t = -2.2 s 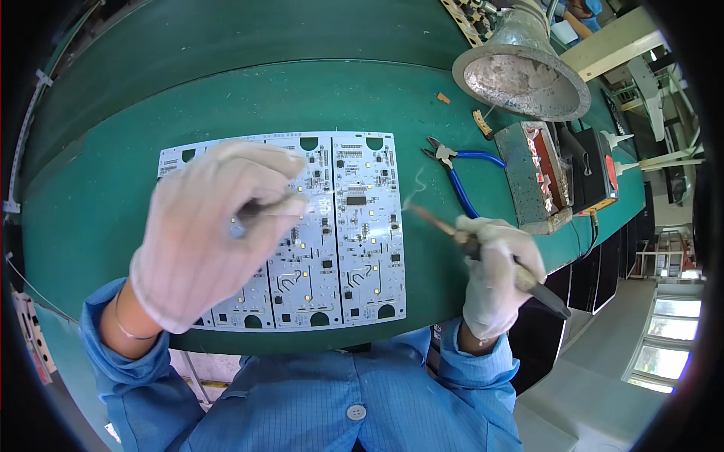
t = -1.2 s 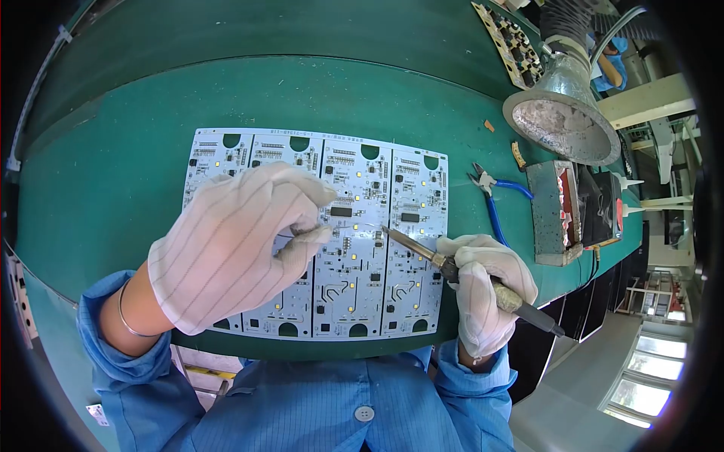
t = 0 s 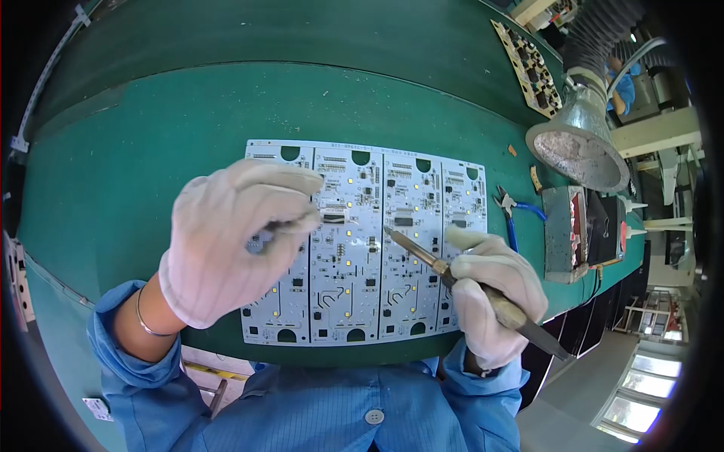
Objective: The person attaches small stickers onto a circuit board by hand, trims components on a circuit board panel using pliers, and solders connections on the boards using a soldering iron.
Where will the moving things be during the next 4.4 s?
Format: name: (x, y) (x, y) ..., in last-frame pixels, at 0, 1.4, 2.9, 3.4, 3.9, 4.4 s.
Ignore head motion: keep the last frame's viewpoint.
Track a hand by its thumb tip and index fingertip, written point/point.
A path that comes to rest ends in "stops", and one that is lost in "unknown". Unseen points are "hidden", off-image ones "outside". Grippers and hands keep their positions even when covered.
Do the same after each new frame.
white circuit board panel: (373, 244) (373, 244) (359, 244) (348, 253) (344, 249) (366, 243)
soldering iron: (481, 294) (498, 291) (495, 302) (572, 315) (532, 286) (525, 275)
thin solder wire: (334, 223) (181, 167) (164, 294) (154, 306) (146, 293) (157, 294)
left hand: (296, 218)/(299, 211) (269, 209)/(268, 208) (240, 203)/(227, 203) (220, 217)/(207, 215) (193, 198)/(189, 194) (216, 170)/(205, 166)
right hand: (451, 290)/(462, 267) (482, 282)/(487, 261) (486, 286)/(487, 264) (571, 305)/(586, 292) (529, 272)/(546, 250) (521, 268)/(526, 242)

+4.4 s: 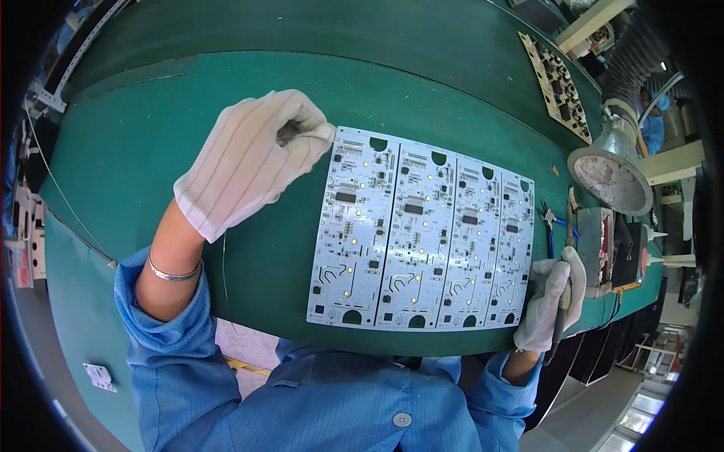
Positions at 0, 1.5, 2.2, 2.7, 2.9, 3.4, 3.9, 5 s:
soldering iron: (567, 277) (564, 286) (582, 285) (576, 294) (575, 296) (582, 300) stops
thin solder wire: (224, 258) (250, 240) (237, 255) (225, 259) stops
left hand: (320, 140)/(304, 136) (334, 143)/(326, 112) (320, 91)/(304, 74) (322, 91)/(310, 75) (319, 92)/(310, 74) (318, 92)/(311, 73) (319, 92)/(310, 73) (322, 100)/(315, 79)
right hand: (565, 269)/(568, 248) (549, 277)/(556, 263) (580, 274)/(578, 255) (565, 275)/(575, 260) (566, 278)/(575, 261) (586, 283)/(579, 260) stops

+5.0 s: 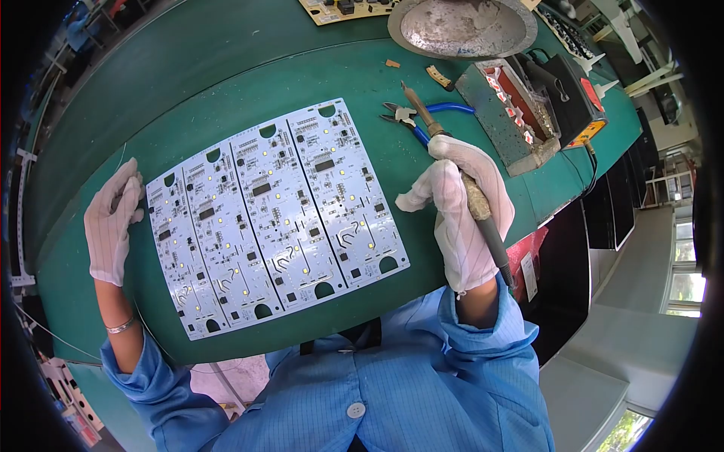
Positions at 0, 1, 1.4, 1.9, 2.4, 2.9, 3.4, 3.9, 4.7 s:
soldering iron: (466, 186) (463, 184) (444, 194) (443, 191) (444, 193) (442, 193) (619, 172) (580, 105) (564, 97)
thin solder wire: (143, 316) (143, 318) (155, 303) (154, 320) (157, 329) (159, 329) (155, 317) (146, 321) (28, 268)
left hand: (132, 180)/(131, 163) (118, 175)/(119, 168) (151, 195)/(152, 197) (149, 210)/(154, 188) (157, 217)/(161, 191) (164, 222)/(163, 192) (142, 198)/(140, 180) (110, 227)/(111, 193) (58, 192)/(61, 182)
right hand: (446, 170)/(436, 140) (438, 172)/(431, 145) (410, 184)/(411, 157) (414, 181)/(418, 153) (411, 183)/(416, 154) (409, 184)/(417, 155) (640, 173)/(635, 156) (587, 84)/(574, 85) (545, 193)/(551, 186)

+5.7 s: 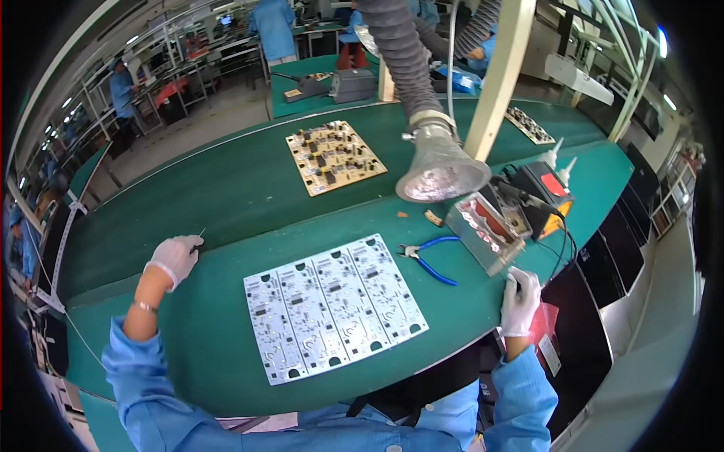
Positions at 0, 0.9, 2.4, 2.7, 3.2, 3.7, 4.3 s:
thin solder wire: (201, 234) (159, 382) stops
circuit board panel with tan component side: (334, 156) (334, 156) (329, 153) (290, 112) (141, 279) (129, 316) (122, 326)
white work gloves: hidden (385, 414) (475, 322) stops
left hand: (194, 254)/(198, 243) (414, 404)/(409, 389) (332, 189)/(327, 164) (267, 135)/(261, 137) (110, 331)/(117, 320) (122, 365)/(119, 350) (116, 366)/(118, 360)
right hand: (512, 280)/(513, 274) (469, 447)/(435, 422) (482, 300)/(490, 302) (487, 299)/(489, 302) (487, 292)/(488, 299) (486, 295)/(487, 300) (484, 298)/(485, 302)

